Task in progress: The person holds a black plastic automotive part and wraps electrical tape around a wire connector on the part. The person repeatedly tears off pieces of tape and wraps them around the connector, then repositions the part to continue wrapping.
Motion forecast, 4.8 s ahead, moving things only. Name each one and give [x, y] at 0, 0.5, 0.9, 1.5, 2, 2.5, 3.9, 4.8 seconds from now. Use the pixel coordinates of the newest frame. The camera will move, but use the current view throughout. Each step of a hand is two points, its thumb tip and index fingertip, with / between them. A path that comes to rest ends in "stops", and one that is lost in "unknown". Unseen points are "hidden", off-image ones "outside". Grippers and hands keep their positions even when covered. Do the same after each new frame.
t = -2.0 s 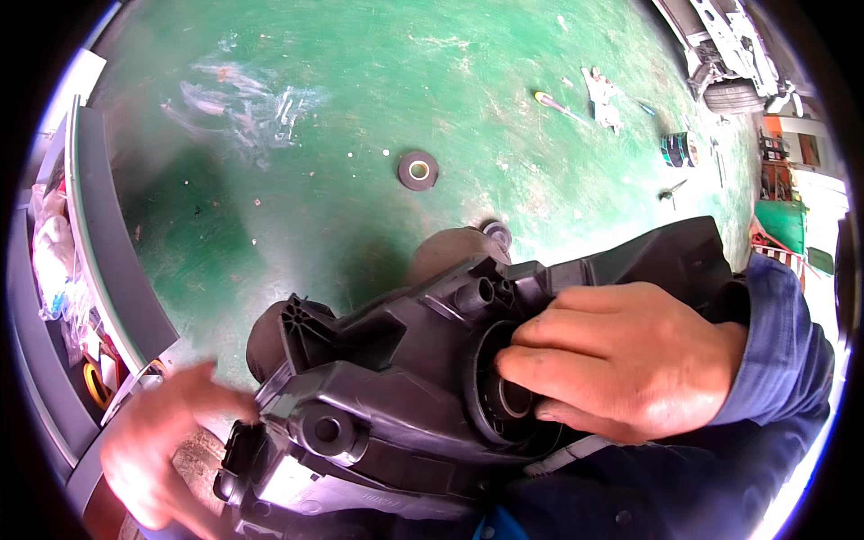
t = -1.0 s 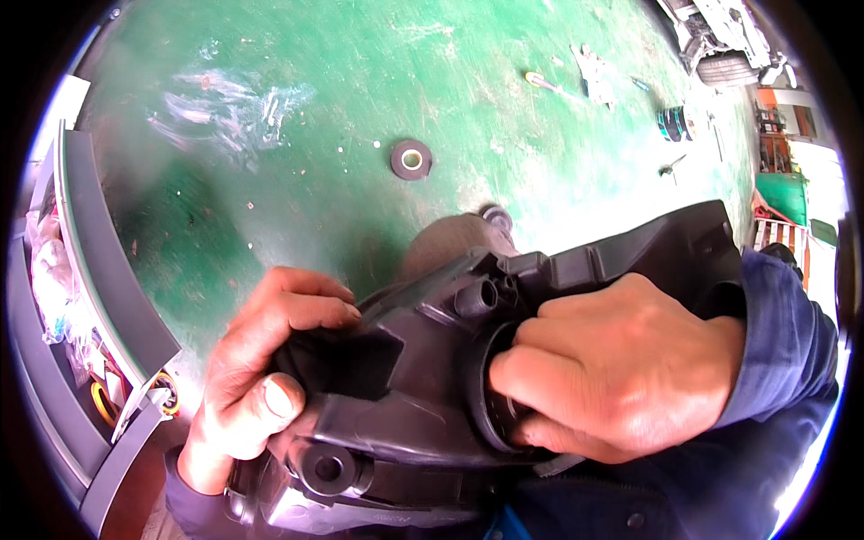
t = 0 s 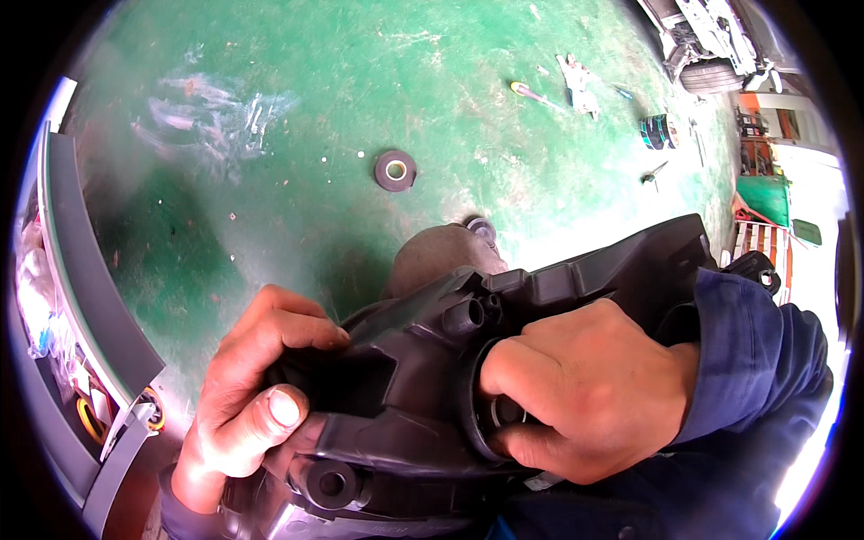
black plastic headlight housing: [445, 391] [441, 352] [477, 331] [333, 294] [351, 316] [402, 321] [368, 367] [376, 392]
large round black dust cap: [479, 229] [479, 229] [479, 229] [479, 229] hidden hidden [373, 374] [329, 434]
left hand: [295, 413]/[334, 340] [277, 353]/[279, 277] [272, 366]/[271, 297] [233, 399]/[239, 352] [201, 417]/[208, 379] [233, 414]/[246, 372] [242, 376]/[261, 348] [263, 367]/[278, 337]
right hand: [511, 426]/[504, 391] [786, 258]/[797, 146] [677, 179]/[661, 113] [453, 191]/[459, 161] [460, 252]/[468, 235] [522, 161]/[524, 157] [538, 313]/[568, 273] [523, 428]/[444, 303]

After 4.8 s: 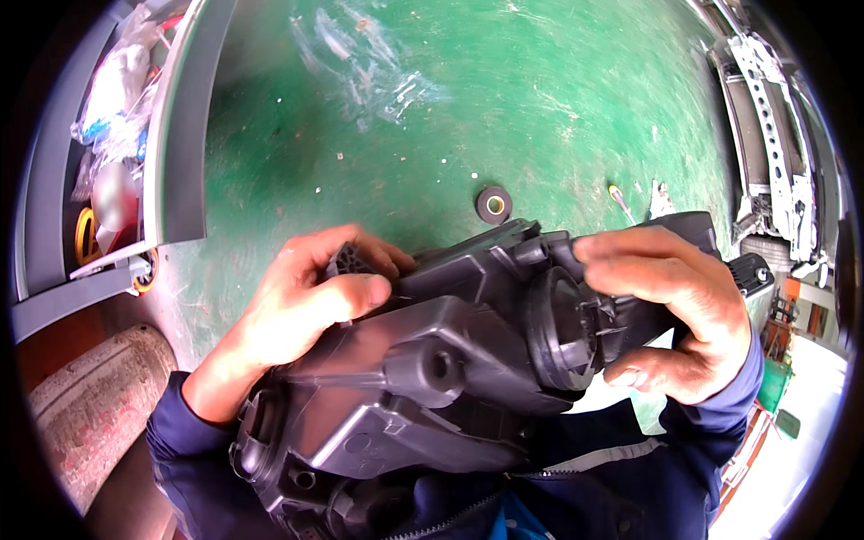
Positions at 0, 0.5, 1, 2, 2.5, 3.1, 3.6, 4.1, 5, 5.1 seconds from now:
black plastic headlight housing: [466, 358] [468, 348] [478, 337] [487, 338] [477, 330] [445, 341] [441, 368] [440, 387] [458, 376] [463, 387]
large round black dust cap: [563, 331] [558, 340] [515, 325] [541, 330] [536, 323] [537, 322] [561, 327] [554, 364] [581, 362] [583, 384]
small round black dust cap: [371, 505] [363, 507] [367, 490] [374, 490] [375, 490] [359, 502] [396, 495] [382, 515] hidden [96, 262]
left hand: [380, 289]/[394, 274] [360, 290]/[380, 281] [352, 275]/[366, 271] [356, 274]/[368, 274] [353, 278]/[367, 277] [349, 278]/[367, 276] [327, 293]/[354, 259] outside unknown
right hand: [604, 403]/[601, 298] [572, 394]/[534, 319] [597, 374]/[589, 306] [595, 373]/[602, 359] [598, 361]/[585, 339] [542, 385]/[518, 315] [681, 185]/[667, 203] [704, 181]/[694, 202] [724, 265]/[724, 270] [734, 279]/[734, 294]

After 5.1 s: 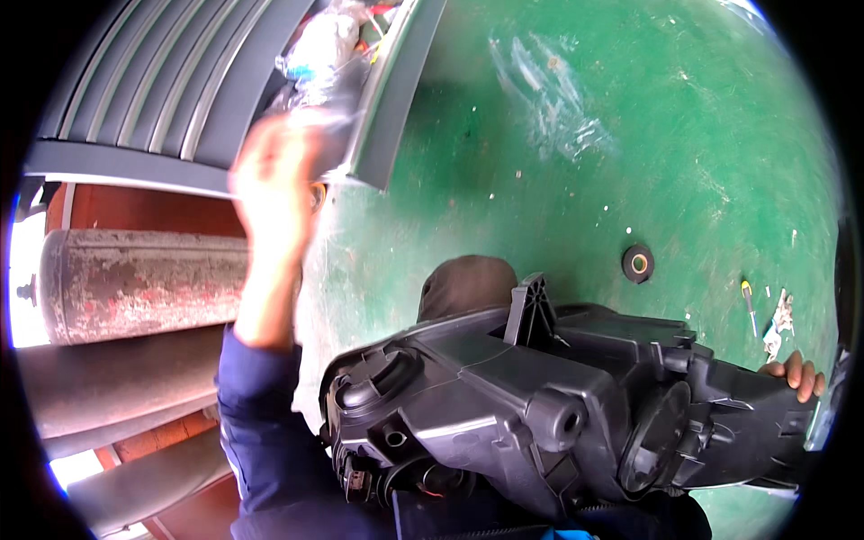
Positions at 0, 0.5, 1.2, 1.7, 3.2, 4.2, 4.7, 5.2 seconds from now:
black plastic headlight housing: [553, 405] [562, 410] [585, 333] [571, 274] [558, 360] [568, 351] stops
large round black dust cap: [656, 437] [665, 458] [599, 315] [637, 287] [615, 368] [611, 348] stops
small round black dust cap: [328, 138] [557, 244] stops
left hand: [309, 133]/[310, 142] [470, 213]/[463, 219] [321, 240]/[338, 244] [432, 205]/[437, 217] [496, 307]/[511, 289] [502, 327]/[514, 320] [520, 318]/[535, 312] [529, 322]/[545, 310]
right hand: [817, 384]/[812, 398] [819, 407]/[811, 426] [791, 410]/[814, 303] [730, 382]/[745, 310] [704, 393]/[708, 351] [700, 391]/[715, 335] stops

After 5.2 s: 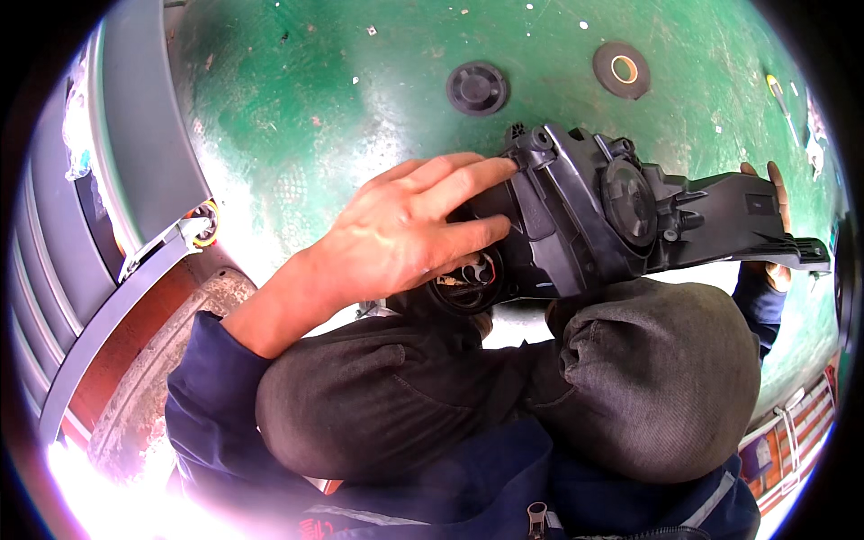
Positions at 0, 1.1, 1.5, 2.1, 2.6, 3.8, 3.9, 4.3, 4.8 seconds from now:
black plastic headlight housing: [567, 223] [570, 217] [570, 213] [572, 221] [574, 227] [512, 202] stops
roll of black tape: [622, 69] [622, 69] [622, 69] [622, 69] [622, 69] [622, 69] [622, 69] [622, 69] [599, 54]
left hand: [468, 255]/[483, 228] [409, 257]/[426, 240] [416, 257]/[455, 214] [430, 283]/[478, 269] [443, 279]/[506, 214] [481, 233]/[500, 211] [488, 230]/[506, 214] [487, 237]/[512, 214] [493, 241]/[517, 209]

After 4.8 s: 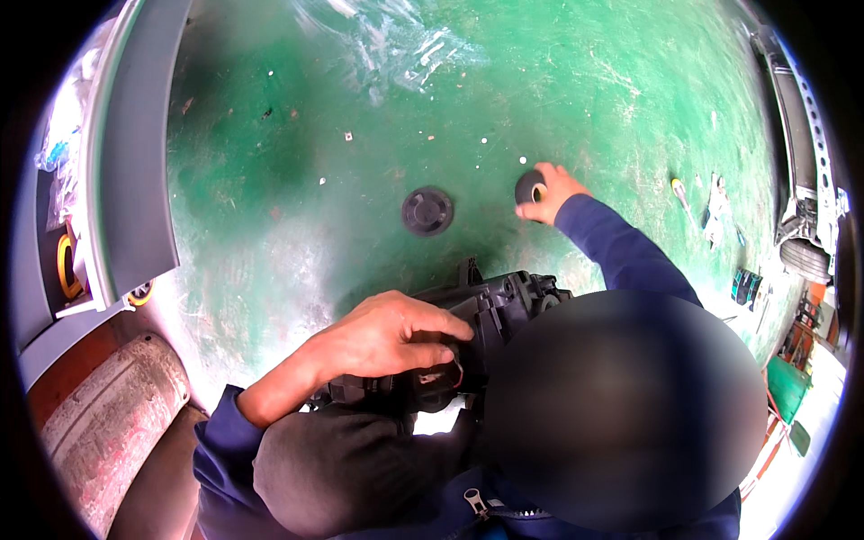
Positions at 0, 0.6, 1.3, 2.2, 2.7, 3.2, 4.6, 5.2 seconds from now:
roll of black tape: [533, 190] [394, 209] [409, 190] [438, 234] [468, 291] [459, 283] [471, 273] [472, 234]
strip of black tape: hidden hidden hidden [365, 231] [392, 277] [381, 274] [366, 280] [342, 283]
left hand: [447, 353]/[465, 327] [376, 226]/[364, 160] [385, 236]/[347, 206] [327, 229]/[343, 225] [364, 258]/[376, 264] [356, 264]/[366, 267] [299, 289]/[289, 284] [253, 307]/[252, 315]
right hand: [523, 211]/[534, 166] [423, 167]/[401, 200] [409, 170]/[419, 149] [434, 223]/[393, 208] [458, 288]/[392, 266] [444, 277]/[403, 258] [481, 300]/[426, 238] [447, 273]/[435, 211]

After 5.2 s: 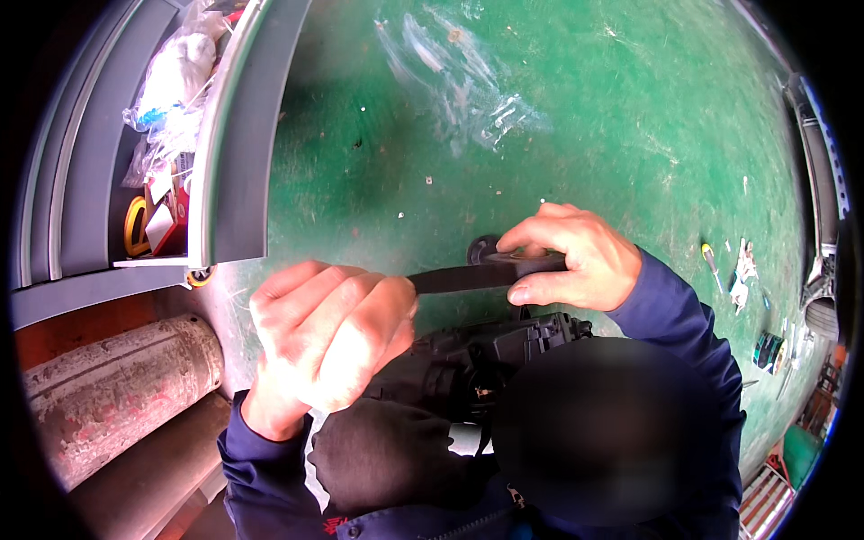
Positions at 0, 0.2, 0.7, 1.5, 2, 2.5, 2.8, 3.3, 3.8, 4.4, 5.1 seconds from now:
roll of black tape: [540, 269] [538, 276] [615, 102] [555, 120] [484, 141] [352, 281] [592, 186] [608, 235] stops
strip of black tape: [459, 279] [447, 285] [497, 231] [481, 199] [428, 188] [402, 207] [388, 217] [422, 165] [457, 172] [536, 297] [545, 315]
left hand: [375, 288]/[395, 285] [364, 301]/[369, 291] [441, 336]/[454, 331] [450, 198]/[457, 176] [433, 191]/[426, 188] [399, 202]/[403, 201] [354, 203]/[369, 190] [393, 194]/[410, 151] [433, 215]/[432, 164] [454, 378]/[471, 356] [477, 376]/[503, 367]
right hand: [519, 295]/[512, 249] [537, 291]/[515, 265] [552, 188]/[563, 129] [520, 211]/[506, 163] [472, 204]/[452, 178] [406, 344]/[406, 334] [582, 206]/[580, 183] [425, 209]/[444, 178] [449, 183]/[459, 177] [537, 270]/[535, 275] [552, 304]/[548, 309]

